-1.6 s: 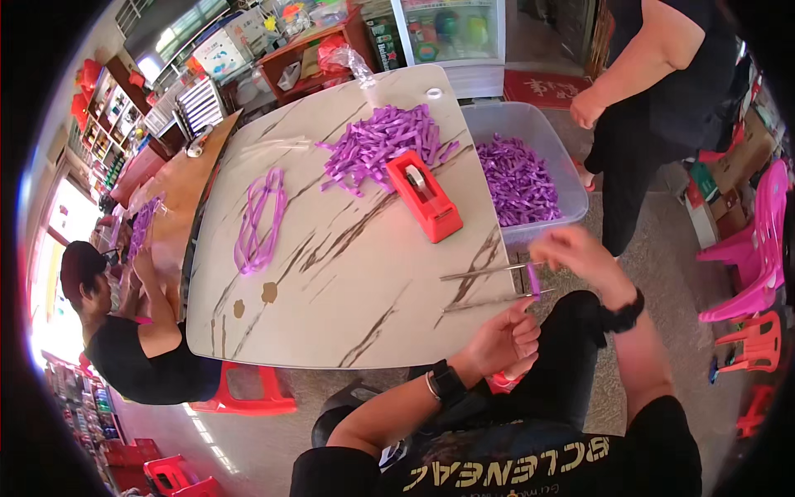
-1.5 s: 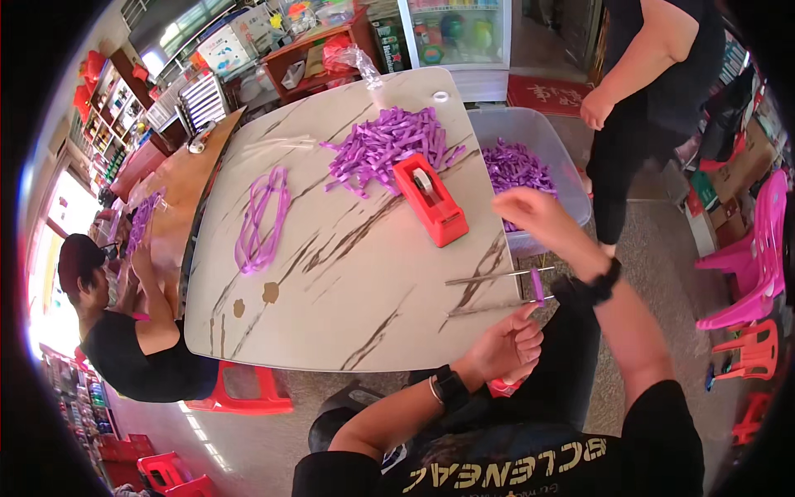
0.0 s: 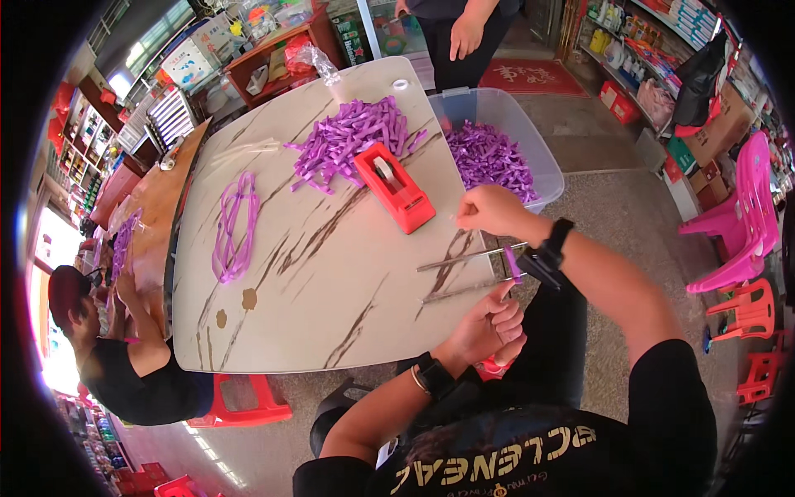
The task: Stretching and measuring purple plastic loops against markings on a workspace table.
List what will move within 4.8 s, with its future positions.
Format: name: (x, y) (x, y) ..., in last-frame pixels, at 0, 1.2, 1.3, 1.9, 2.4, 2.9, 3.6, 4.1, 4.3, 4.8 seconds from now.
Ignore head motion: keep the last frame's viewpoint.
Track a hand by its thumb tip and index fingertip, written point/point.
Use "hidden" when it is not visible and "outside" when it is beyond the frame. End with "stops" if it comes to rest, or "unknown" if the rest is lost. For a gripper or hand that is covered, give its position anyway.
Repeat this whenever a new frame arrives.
right hand: (461, 222)/(463, 218) (517, 252)/(520, 258) (514, 255)/(514, 262) (495, 264)/(486, 266) (515, 251)/(517, 263) (512, 258)/(509, 264) (490, 261)/(482, 272) (511, 261)/(519, 263) (512, 261)/(514, 265) (506, 258)/(488, 262)

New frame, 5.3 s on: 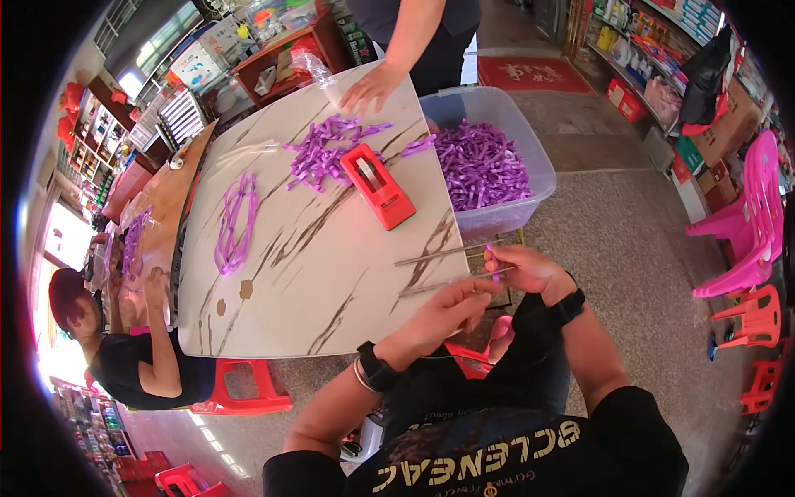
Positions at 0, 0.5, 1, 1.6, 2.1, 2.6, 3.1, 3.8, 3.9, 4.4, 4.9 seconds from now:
small folded purple ribbon bundle: (493, 262) (533, 298) (485, 276) hidden hidden (327, 117) (327, 117) (327, 117) (327, 117) (327, 117) hidden
purple ribbon loop: hidden hidden hidden hidden hidden hidden hidden (338, 235) (334, 237) (201, 232) (220, 214)
bunch of loose purple ribbon loops: (236, 224) (236, 224) (236, 224) (236, 224) (247, 226) (312, 273) (323, 275) stops
left hand: (484, 300)/(502, 291) (517, 297)/(534, 271) (467, 283)/(475, 269) (311, 153)/(304, 138) (283, 258)/(259, 245) (365, 325)/(347, 288) (355, 241)/(342, 240) (346, 233)/(338, 238) (325, 219)/(322, 227) (116, 178)/(123, 182) (109, 141)/(117, 147)
right hand: (499, 245)/(492, 254) (533, 289)/(522, 309) (494, 290)/(497, 271) (471, 285)/(466, 268) (461, 322)/(458, 314) (458, 327)/(453, 320) (463, 331)/(458, 324) (465, 336)/(461, 327) (468, 336)/(464, 326) (469, 321)/(465, 312) (325, 311)/(322, 293)

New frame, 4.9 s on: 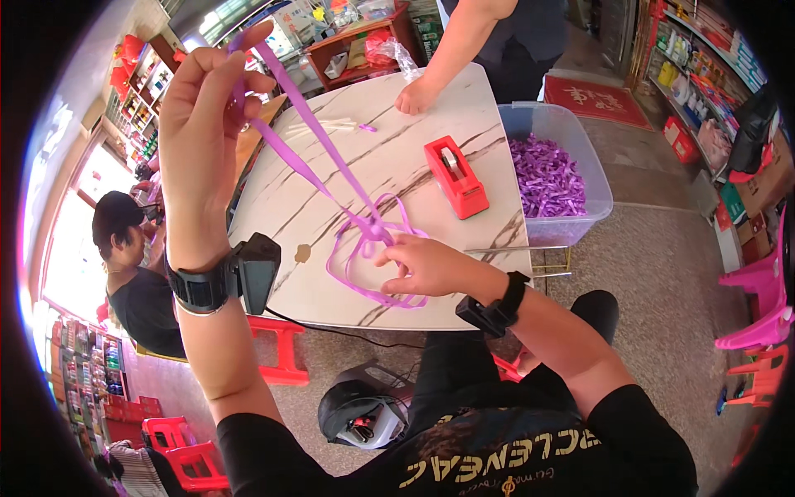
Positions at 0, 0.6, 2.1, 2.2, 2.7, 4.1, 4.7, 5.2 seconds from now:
purple ribbon loop: (317, 168) (352, 188) (573, 312) (575, 309) (585, 310) (566, 276) (554, 281) (563, 289)
left hand: (225, 63)/(233, 71) (271, 278)/(265, 278) (534, 296)/(545, 294) (536, 293)/(547, 293) (576, 291)/(579, 304) (555, 233)/(565, 244) (480, 250)/(481, 265) (477, 284)/(473, 293)
right hand: (388, 286)/(386, 270) (335, 68)/(339, 116) (595, 294)/(593, 291) (596, 293)/(595, 288) (597, 292)/(602, 277) (562, 338)/(556, 338) (608, 313)/(611, 305) (628, 302)/(633, 286)

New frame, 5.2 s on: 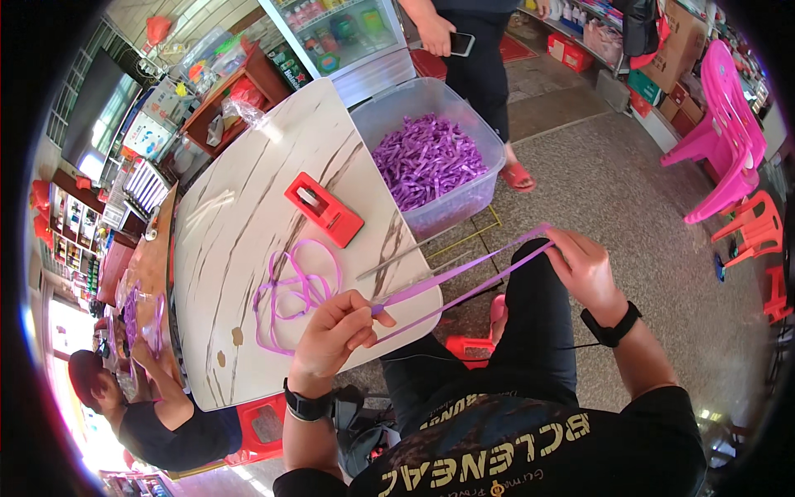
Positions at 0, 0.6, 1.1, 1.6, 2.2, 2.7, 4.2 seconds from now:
purple ribbon loop: (462, 276) (496, 283) (467, 334) (458, 314) (459, 311) (458, 228) (483, 311)
left hand: (365, 311)/(365, 321) (424, 324)/(423, 324) (430, 339)/(439, 334) (446, 301)/(452, 311) (452, 286)/(456, 283) (426, 229)/(425, 228) (433, 224)/(429, 223)
right hand: (553, 250)/(550, 232) (556, 276)/(562, 253) (471, 311)/(469, 333) (471, 298)/(473, 295) (490, 291)/(491, 300) (465, 239)/(457, 244) (518, 396)/(521, 387)

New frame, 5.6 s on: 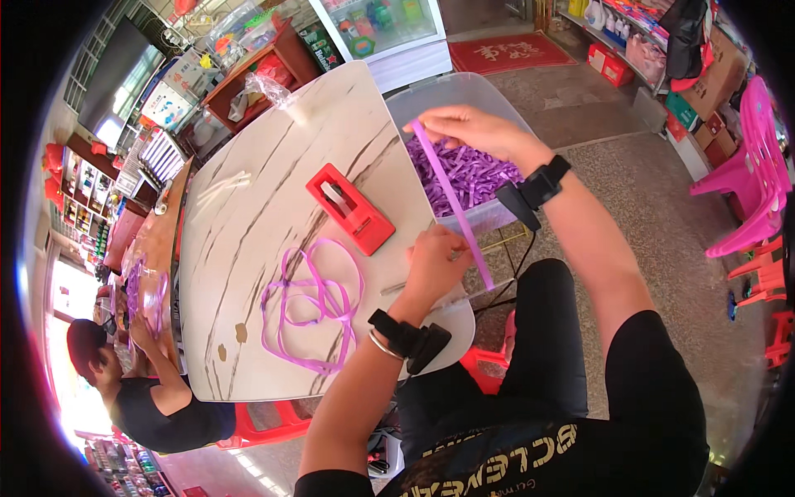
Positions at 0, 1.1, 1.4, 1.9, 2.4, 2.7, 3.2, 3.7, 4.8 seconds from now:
purple ribbon loop: (451, 199) (498, 309) (495, 293) (476, 251) (484, 274) (485, 273) (485, 270) (485, 271) (490, 283)
left hand: (469, 254)/(466, 252) (474, 252)/(467, 246) (471, 250)/(465, 248) (457, 237)/(455, 243) (475, 255)/(468, 252) (476, 256)/(469, 254) (471, 271)/(476, 265) (464, 296)/(497, 298) (441, 287)/(491, 296)
right hand: (430, 119)/(414, 129) (525, 363)/(513, 368) (526, 325)/(507, 326) (465, 206)/(458, 221) (493, 278)/(490, 286) (493, 291)/(492, 293) (491, 293)/(488, 298) (494, 293)/(490, 299) (349, 204)/(358, 208)

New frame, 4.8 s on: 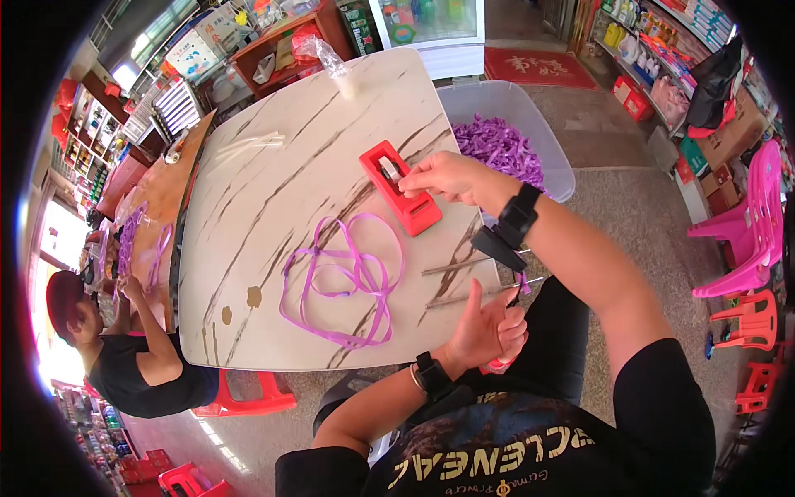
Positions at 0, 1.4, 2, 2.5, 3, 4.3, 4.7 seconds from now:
right hand: (402, 187)/(406, 192) (516, 271)/(523, 269) (520, 266)/(538, 255) (498, 268)/(487, 270) (498, 269)/(492, 275) (515, 269)/(511, 273) (498, 272)/(493, 278)

